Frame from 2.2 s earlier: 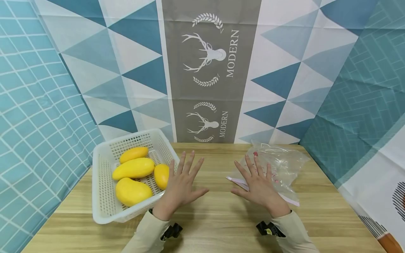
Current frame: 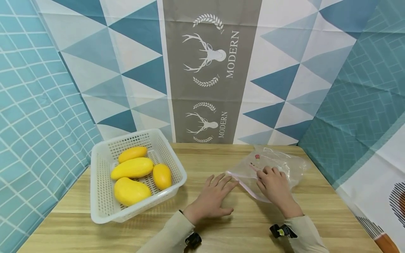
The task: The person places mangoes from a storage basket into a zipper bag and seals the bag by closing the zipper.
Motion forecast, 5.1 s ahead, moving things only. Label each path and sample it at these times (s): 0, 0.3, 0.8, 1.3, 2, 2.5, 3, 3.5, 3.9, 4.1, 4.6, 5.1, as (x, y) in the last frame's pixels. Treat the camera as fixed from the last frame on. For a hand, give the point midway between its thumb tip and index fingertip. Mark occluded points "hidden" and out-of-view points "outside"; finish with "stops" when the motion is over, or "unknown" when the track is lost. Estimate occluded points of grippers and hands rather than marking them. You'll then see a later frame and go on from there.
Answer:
clear plastic zipper bag: (269, 173) (264, 175) (246, 176) (241, 179) (241, 180) (242, 184) (241, 185) (242, 188) (246, 191) (249, 193) stops
left hand: (233, 197) (235, 197) (236, 196) (233, 199) (226, 194) (224, 195) (221, 196) (218, 201) (216, 201) stops
right hand: (257, 181) (254, 178) (246, 172) (247, 171) (246, 168) (247, 169) (251, 178) (256, 184) (260, 184) stops

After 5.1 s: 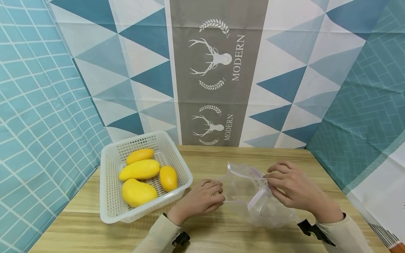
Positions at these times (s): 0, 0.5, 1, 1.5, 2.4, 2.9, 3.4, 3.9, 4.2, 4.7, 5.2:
left hand: (220, 204) (223, 205) (226, 207) (222, 197) (193, 176) (176, 174) (168, 172) (164, 176) (163, 178) stops

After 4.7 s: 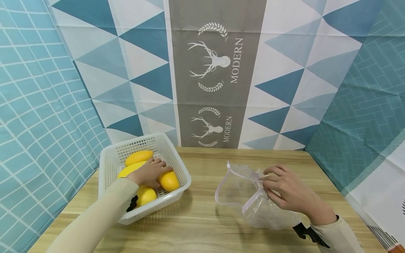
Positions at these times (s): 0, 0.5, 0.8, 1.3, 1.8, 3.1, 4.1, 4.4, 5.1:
small orange-yellow mango: (168, 180) (167, 181) (166, 181) (162, 175) (162, 167) (203, 176) (228, 190) (231, 193) (234, 198)
left hand: (163, 180) (161, 181) (159, 181) (154, 175) (155, 166) (194, 176) (219, 188) (225, 193) (227, 197)

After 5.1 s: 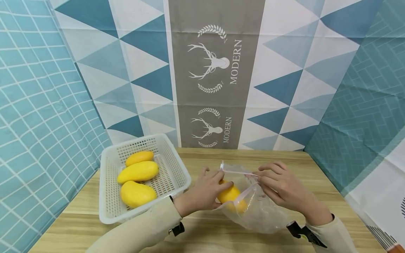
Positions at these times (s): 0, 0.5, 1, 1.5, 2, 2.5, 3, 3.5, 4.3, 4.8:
small orange-yellow mango: (232, 197) (230, 199) (241, 205) stops
left hand: (227, 197) (222, 195) (226, 193) (227, 193) (225, 191) (219, 186) (206, 176) (183, 171) (151, 172) (139, 182)

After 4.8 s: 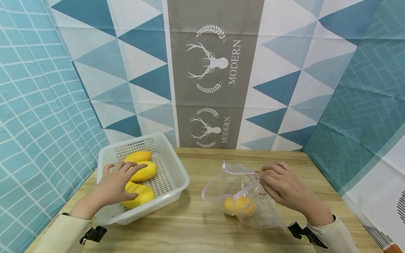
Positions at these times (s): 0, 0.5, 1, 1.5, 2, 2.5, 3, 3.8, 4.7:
large plump yellow mango: (138, 195) (138, 195) (142, 192) (142, 192) (142, 193) (142, 187) (141, 178) (140, 175) (159, 171)
left hand: (137, 182) (134, 189) (137, 195) (136, 195) (136, 196) (134, 191) (132, 181) (129, 180) (147, 176)

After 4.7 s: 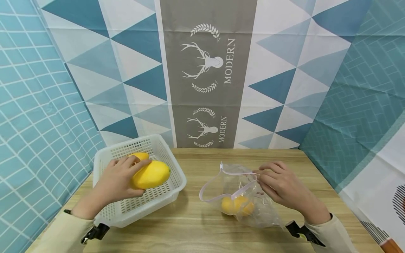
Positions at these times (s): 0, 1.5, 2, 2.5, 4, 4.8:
large plump yellow mango: (150, 174) (198, 183) (209, 184) (216, 190) (223, 195) (230, 188)
left hand: (143, 178) (191, 186) (203, 187) (211, 191) (222, 197) (225, 197)
right hand: (256, 185) (253, 185) (252, 185) (248, 186) (243, 187) (249, 184)

